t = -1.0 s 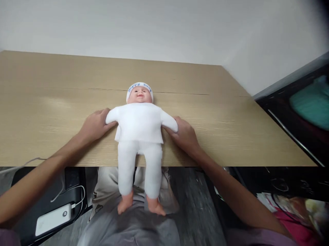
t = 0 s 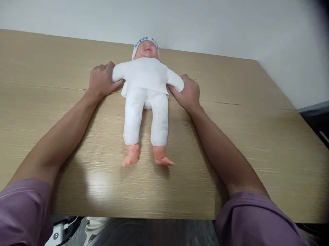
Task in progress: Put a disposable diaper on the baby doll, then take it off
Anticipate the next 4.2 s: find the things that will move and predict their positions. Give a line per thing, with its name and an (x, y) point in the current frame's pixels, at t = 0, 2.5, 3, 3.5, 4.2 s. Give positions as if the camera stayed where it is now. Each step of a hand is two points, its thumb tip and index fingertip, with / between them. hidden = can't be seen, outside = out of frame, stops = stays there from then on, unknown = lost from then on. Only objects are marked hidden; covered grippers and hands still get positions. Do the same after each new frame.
baby doll in white outfit: (147, 89) (147, 106) stops
white disposable diaper: hidden outside outside outside (142, 190)
left hand: (123, 77)/(111, 72) outside outside/(147, 243) unknown
right hand: (167, 86)/(175, 80) outside/(173, 235) outside outside (123, 198)/(129, 168)

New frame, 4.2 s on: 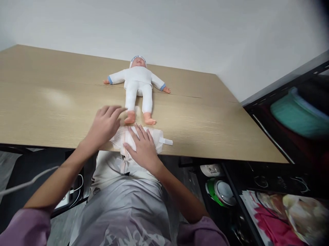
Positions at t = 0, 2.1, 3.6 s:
baby doll in white outfit: (138, 81) (141, 67) (136, 81)
white disposable diaper: (136, 143) (138, 114) (137, 108)
left hand: (121, 121)/(128, 113) (149, 82)/(152, 73) (121, 116)/(131, 110)
right hand: (124, 144)/(128, 128) (137, 98)/(134, 96) (156, 112)/(147, 112)

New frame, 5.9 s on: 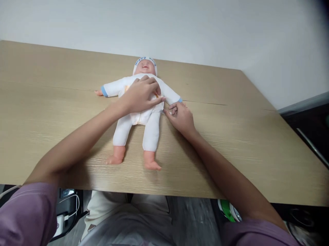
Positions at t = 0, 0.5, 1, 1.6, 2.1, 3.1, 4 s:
left hand: (165, 99)/(159, 96) (159, 110)/(160, 94) (156, 110)/(161, 86) (161, 97)/(160, 73) (117, 105)/(112, 103) (132, 87)/(130, 92) (135, 96)/(132, 91)
right hand: (164, 110)/(170, 111) (164, 111)/(173, 117) (150, 86)/(158, 98) (157, 111)/(149, 95) (132, 90)/(131, 86) (132, 90)/(127, 82) (135, 87)/(132, 82)

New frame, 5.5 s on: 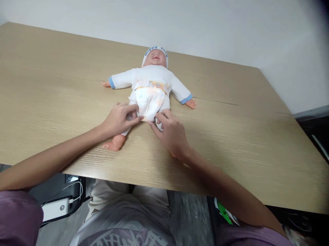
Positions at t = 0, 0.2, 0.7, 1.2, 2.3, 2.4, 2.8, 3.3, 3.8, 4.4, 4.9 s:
baby doll in white outfit: (152, 86) (152, 86) (152, 86) (152, 86) (152, 86) (152, 86) (152, 86) (152, 86) (151, 89) (151, 93) outside
white disposable diaper: (150, 102) (150, 102) (149, 103) (149, 105) (149, 106) (149, 106) (149, 106) (150, 107) (150, 107) (150, 107) outside
left hand: (142, 118)/(133, 120) (142, 118)/(136, 117) (142, 117)/(130, 109) (144, 119)/(138, 118) (141, 106)/(142, 111) (142, 109)/(142, 111) (141, 118)/(141, 112) (130, 111)/(134, 110) (135, 90)/(127, 77) (140, 90)/(129, 89) outside/(113, 237)
right hand: (149, 122)/(153, 125) (151, 123)/(151, 123) (152, 120)/(161, 114) (150, 121)/(156, 124) (153, 119)/(160, 124) (152, 120)/(160, 124) (154, 120)/(160, 121) (175, 107)/(174, 117) (171, 93)/(178, 84) (169, 91)/(174, 93) (193, 209)/(193, 189)

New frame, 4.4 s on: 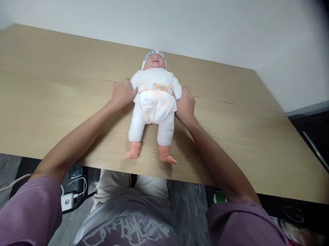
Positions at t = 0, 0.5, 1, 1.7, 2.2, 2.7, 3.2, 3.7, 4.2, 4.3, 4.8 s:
baby doll in white outfit: (154, 91) (173, 235) (142, 232) outside outside outside (142, 226) (142, 232) outside outside outside
white disposable diaper: (155, 106) outside (158, 232) (162, 236) (161, 229) outside outside (180, 229) (173, 199) (166, 183) (159, 172)
left hand: (143, 88)/(133, 87) (118, 244)/(120, 223) outside/(102, 231) outside outside/(156, 230) outside (174, 231)/(173, 220) (180, 238)/(180, 218) outside outside outside
right hand: (171, 89)/(175, 92) (195, 194)/(194, 177) (153, 189)/(152, 181) (159, 203)/(160, 207) (163, 184)/(161, 183) (144, 229)/(135, 217) outside unknown

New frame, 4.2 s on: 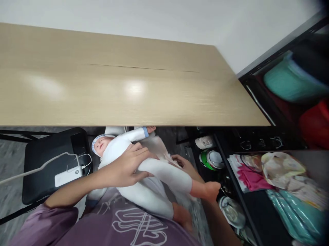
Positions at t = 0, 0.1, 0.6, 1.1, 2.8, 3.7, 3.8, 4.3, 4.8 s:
baby doll in white outfit: (133, 169) (132, 169) (131, 170) (131, 171) (133, 171) (130, 171) (130, 170) (129, 172) (132, 181)
white disposable diaper: (162, 152) (156, 144) (149, 136) (148, 138) hidden (149, 133) stops
left hand: (154, 175)/(157, 161) (152, 179)/(157, 166) (158, 187)/(156, 172) (157, 187)/(156, 171) (158, 186)/(156, 170) (160, 190)/(159, 172) (161, 191)/(161, 173) (103, 178)/(97, 169) (101, 189)/(100, 174)
right hand: (168, 161)/(167, 159) (162, 152)/(162, 150) (148, 141)/(153, 130) (144, 140)/(143, 127) unknown

